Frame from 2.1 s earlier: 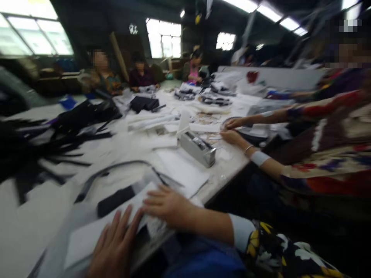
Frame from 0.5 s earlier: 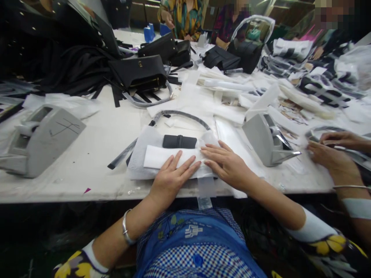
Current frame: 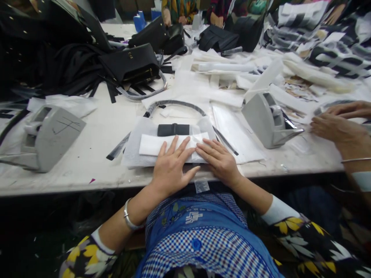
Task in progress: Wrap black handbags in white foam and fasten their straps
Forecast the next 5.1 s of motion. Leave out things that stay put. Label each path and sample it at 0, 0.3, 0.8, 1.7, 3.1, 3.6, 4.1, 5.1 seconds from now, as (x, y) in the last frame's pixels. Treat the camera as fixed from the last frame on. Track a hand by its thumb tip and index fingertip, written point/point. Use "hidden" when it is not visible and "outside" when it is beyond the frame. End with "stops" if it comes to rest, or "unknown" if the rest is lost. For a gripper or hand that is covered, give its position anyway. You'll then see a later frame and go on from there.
thin translucent white wrapping strip: (201, 170) (201, 169) (199, 173) (200, 142) (202, 178) (203, 178) (199, 184) (201, 149)
left hand: (195, 166)/(195, 148) (192, 160)/(196, 151) (191, 158)/(200, 149) (192, 159)/(198, 151) (192, 160)/(202, 151) stops
right hand: (204, 158)/(194, 148) (208, 181)/(200, 166) (203, 188)/(191, 184) (202, 142)/(194, 143) (195, 134)/(194, 133) (208, 161)/(200, 145) (205, 196)/(193, 193) (197, 140)/(200, 139)

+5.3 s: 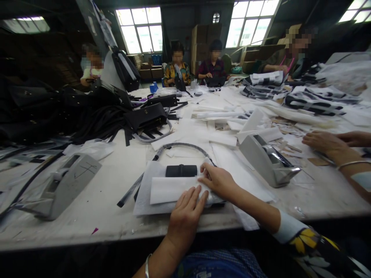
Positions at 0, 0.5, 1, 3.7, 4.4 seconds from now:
right hand: (201, 178)/(202, 174) (265, 156)/(264, 155) (282, 146)/(283, 152) unknown

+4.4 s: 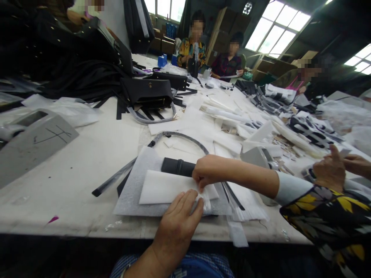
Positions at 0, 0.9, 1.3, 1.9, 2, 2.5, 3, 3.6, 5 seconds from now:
black handbag wrapped in white foam: (172, 185) (177, 186) (178, 187) (179, 188) (178, 188) (177, 185) (173, 170) (172, 163) (172, 162)
thin translucent white wrapping strip: (204, 197) (203, 189) (203, 190) (205, 192) (204, 193) (205, 186) (199, 172) (197, 156) (194, 152)
left hand: (196, 212)/(204, 201) (199, 214)/(205, 201) (196, 213)/(205, 201) (194, 211)/(205, 200) (194, 211)/(205, 201) (188, 219)/(202, 204) (152, 191)/(167, 178) (147, 193)/(158, 175) (148, 190)/(156, 173)
right hand: (199, 189)/(200, 184) (200, 180)/(197, 167) (196, 168)/(195, 164) (195, 177)/(190, 167) (197, 172)/(191, 166) (204, 216)/(195, 197) (202, 201)/(196, 195) (167, 199)/(169, 175) (214, 239)/(210, 237)

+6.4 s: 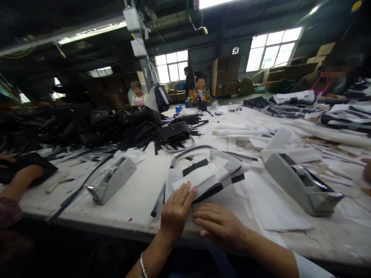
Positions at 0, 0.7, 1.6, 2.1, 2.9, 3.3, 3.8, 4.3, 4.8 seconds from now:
black handbag wrapped in white foam: (200, 178) (204, 202) (210, 201) (212, 198) (215, 199) (214, 199) (213, 198) (215, 200) (211, 202)
thin translucent white wrapping strip: (221, 171) hidden (236, 199) (236, 193) stops
thin translucent white wrapping strip: (212, 243) (183, 169) (180, 164) (199, 214) (212, 236) (213, 241) (215, 243) (217, 246) (215, 242)
left hand: (188, 199)/(196, 188) (204, 227)/(213, 215) (206, 228)/(215, 214) (207, 227)/(211, 213) (204, 229)/(207, 218) (200, 229)/(207, 215) (205, 237)/(207, 212) (204, 226)/(209, 217) (204, 227)/(209, 220)
right hand: (202, 229)/(191, 218) (184, 169)/(186, 168) (175, 161)/(176, 163) (202, 211)/(191, 210) (219, 239)/(209, 236) (226, 246)/(211, 243) (213, 225)/(204, 214) (209, 216)/(203, 210) (188, 193)/(190, 195)

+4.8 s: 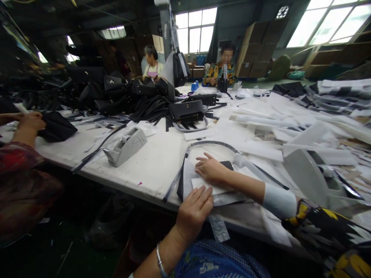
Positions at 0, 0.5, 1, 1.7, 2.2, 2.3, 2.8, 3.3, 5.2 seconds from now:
thin translucent white wrapping strip: (216, 218) (216, 219) (217, 221) (213, 220) (215, 231) (217, 233) (211, 195) (208, 191) hidden
left hand: (210, 204)/(215, 199) (209, 203)/(215, 199) (209, 203)/(215, 199) (209, 204)/(214, 199) (207, 201)/(214, 197) (207, 201)/(214, 197) (207, 204)/(212, 199) (204, 210)/(213, 198) unknown
right hand: (196, 172)/(197, 174) (230, 238)/(216, 228) (200, 169)/(200, 171) (231, 242)/(217, 230) (228, 254)/(216, 248) (230, 255)/(218, 249) (215, 187)/(209, 188) (205, 182)/(209, 180) outside/(367, 225)

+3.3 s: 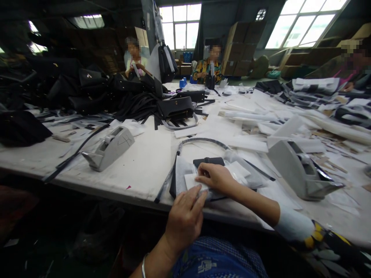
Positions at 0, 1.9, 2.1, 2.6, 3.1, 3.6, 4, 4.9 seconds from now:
right hand: (198, 179)/(201, 176) (341, 203)/(336, 202) (367, 217)/(353, 210) (316, 225)/(305, 220) unknown

